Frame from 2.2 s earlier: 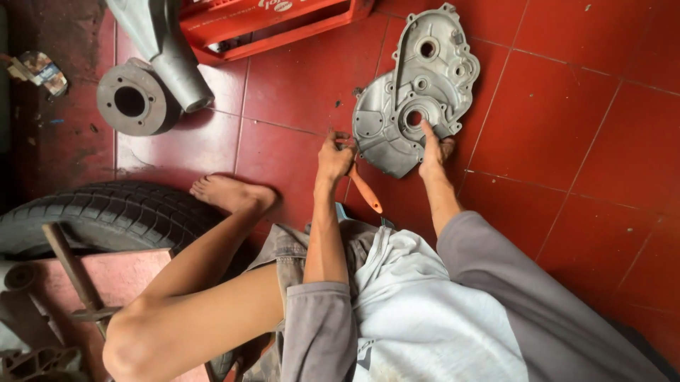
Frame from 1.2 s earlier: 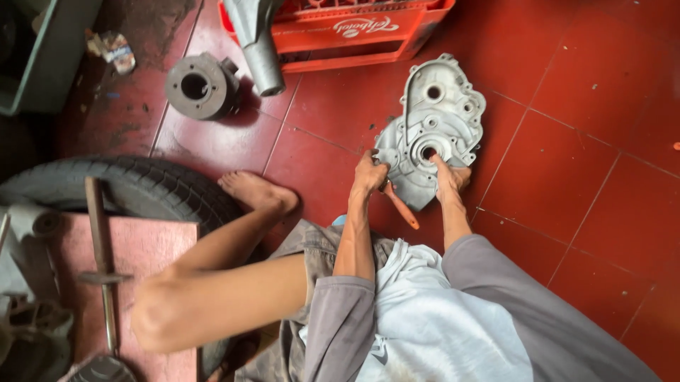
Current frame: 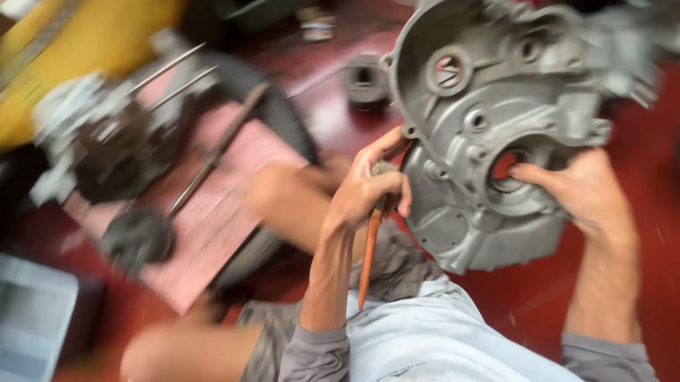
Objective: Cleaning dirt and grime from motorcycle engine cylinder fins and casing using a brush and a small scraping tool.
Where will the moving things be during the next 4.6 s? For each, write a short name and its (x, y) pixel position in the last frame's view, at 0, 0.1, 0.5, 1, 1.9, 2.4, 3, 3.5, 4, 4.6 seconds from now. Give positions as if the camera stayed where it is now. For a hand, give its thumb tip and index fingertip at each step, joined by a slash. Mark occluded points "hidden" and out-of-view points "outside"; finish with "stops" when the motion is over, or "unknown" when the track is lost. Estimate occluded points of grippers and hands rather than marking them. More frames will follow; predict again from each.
silver engine crankcase half: (494, 129) (446, 100) (203, 152) (253, 198) (287, 147) (277, 149) (242, 166) (236, 162) stops
orange-handled paintbrush: (373, 228) (327, 236) (190, 316) (238, 282) (244, 242) (248, 222) (249, 230) (249, 237) (173, 211) (177, 129)
small clear and red screwdriver: hidden hidden hidden hidden (244, 153) (217, 163) (229, 177) (207, 182) (116, 211) (159, 181)
left hand: (398, 187)/(421, 129) (346, 188)/(358, 112) (159, 271)/(122, 217) (207, 249)/(195, 224) (232, 167)/(233, 161) (228, 178)/(221, 169) (230, 200)/(221, 193) (216, 200)/(207, 197) (106, 205)/(120, 192) (145, 179)/(153, 174)
right hand: (520, 176)/(527, 147) (494, 146)/(494, 117) (239, 137)/(234, 117) (285, 205)/(283, 171) (308, 151)/(309, 147) (296, 155)/(305, 151) (246, 181)/(274, 182) (271, 205)/(290, 211) (186, 220)/(186, 213) (187, 132)/(187, 132)

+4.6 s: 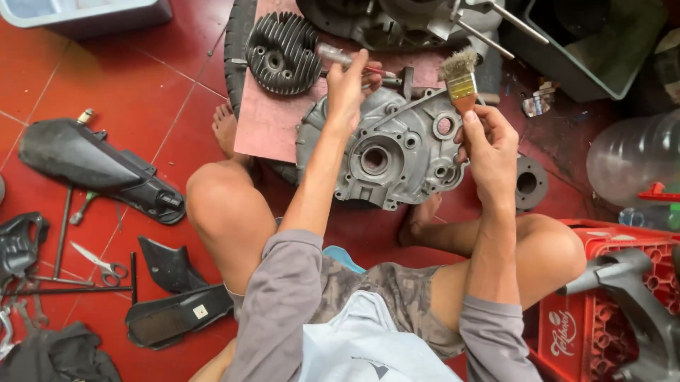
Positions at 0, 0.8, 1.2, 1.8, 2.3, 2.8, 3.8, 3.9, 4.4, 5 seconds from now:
orange-handled paintbrush: (465, 101) (435, 146) (457, 130) (418, 146) (406, 148) (395, 161) (388, 170) (386, 174) (414, 167) (392, 177)
small clear and red screwdriver: (356, 64) (296, 110) (300, 120) (296, 127) stops
left hand: (362, 54)/(362, 55) (294, 123)/(282, 121) (292, 128)/(283, 110) (339, 156)/(336, 149) (338, 160)/(346, 149) (341, 159)/(348, 150) (350, 154)/(360, 136) stops
right hand: (470, 116)/(460, 108) (445, 156)/(444, 154) (457, 133)/(474, 120) (407, 133)/(398, 131) (387, 140)/(378, 136) (382, 161)/(381, 167) (394, 177)/(391, 156) (389, 180)/(386, 160) (425, 181)/(421, 160) (411, 184)/(396, 169)

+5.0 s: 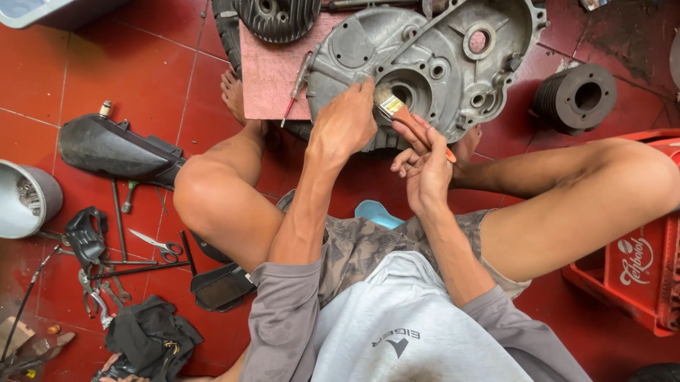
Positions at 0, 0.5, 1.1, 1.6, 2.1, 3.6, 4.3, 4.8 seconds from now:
orange-handled paintbrush: (411, 125) (439, 134) (413, 133) (405, 151) (396, 184) (413, 178) (416, 163) (402, 192)
left hand: (359, 108)/(368, 85) (359, 107)/(368, 88) (359, 107)/(369, 92) (364, 112)/(368, 81) (362, 108)/(367, 82) (366, 104)/(369, 81) (372, 107)/(369, 84) (374, 108)/(370, 81)
right hand: (434, 130)/(415, 115) (454, 143)/(444, 126) (425, 140)/(415, 122) (415, 162)/(408, 142) (405, 193)/(397, 174) (433, 187)/(419, 169) (436, 171)/(426, 160) (392, 203)/(399, 201)

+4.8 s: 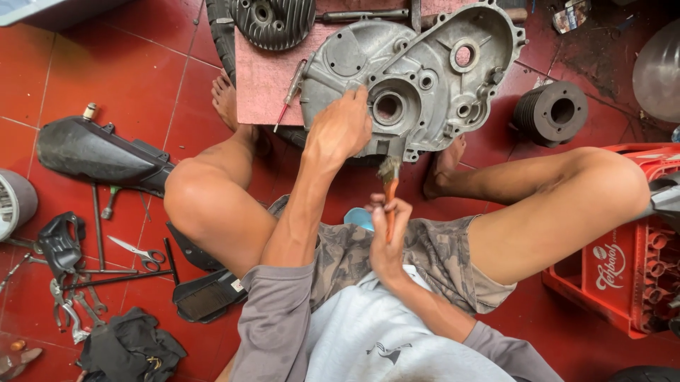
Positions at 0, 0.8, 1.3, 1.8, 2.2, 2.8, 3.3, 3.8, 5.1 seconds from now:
orange-handled paintbrush: (390, 197) (391, 124) (403, 117) (419, 126) (427, 121) (433, 123) (418, 124) (411, 126) (391, 184)
right hand: (380, 208)/(386, 207) (374, 132)/(375, 137) (398, 129)/(391, 126) (416, 122)/(412, 124) (430, 114)/(414, 114) (450, 118)/(430, 115) (445, 125)/(426, 119) (426, 108)/(405, 118) (400, 180)/(384, 177)

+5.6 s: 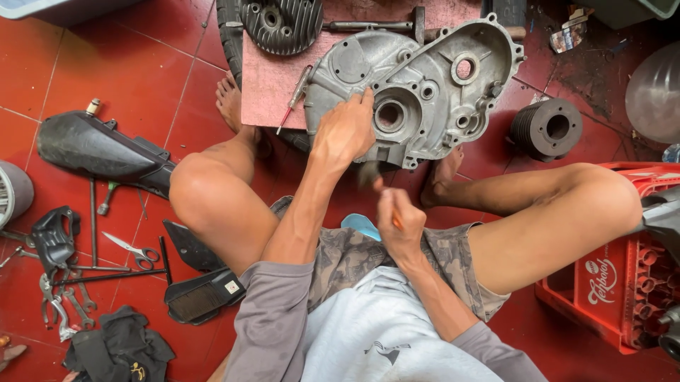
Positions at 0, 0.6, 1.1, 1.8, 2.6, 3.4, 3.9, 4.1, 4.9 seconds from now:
orange-handled paintbrush: (382, 194) (397, 189) (394, 196) (409, 185) (391, 204) (401, 151) (402, 145) (398, 127) (411, 118)
right hand: (388, 192)/(378, 195) (406, 186)/(392, 180) (393, 203)/(394, 195) (417, 189)/(409, 183) (387, 211)/(383, 208) (401, 155)/(401, 136) (388, 144)/(387, 135) (388, 122)/(387, 118) (403, 104)/(400, 114)

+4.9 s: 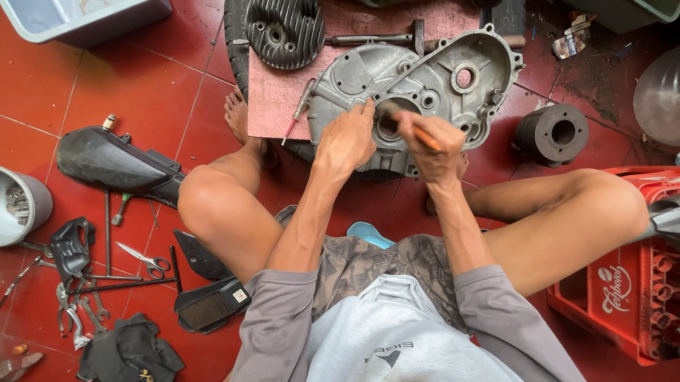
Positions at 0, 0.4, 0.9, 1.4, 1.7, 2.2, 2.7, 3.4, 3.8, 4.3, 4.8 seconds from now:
orange-handled paintbrush: (411, 125) (423, 117) (423, 149) (412, 166) (421, 130) (426, 144) (425, 134) (424, 147) (413, 154) (392, 161) (413, 139)
right hand: (403, 112)/(401, 121) (413, 117)/(409, 110) (420, 142)/(419, 151) (407, 155)/(405, 170) (410, 132)/(407, 116) (418, 143)/(423, 143) (412, 126)/(425, 133) (410, 134)/(426, 154) (407, 143)/(418, 165) (384, 155)/(381, 151) (409, 129)/(406, 139)

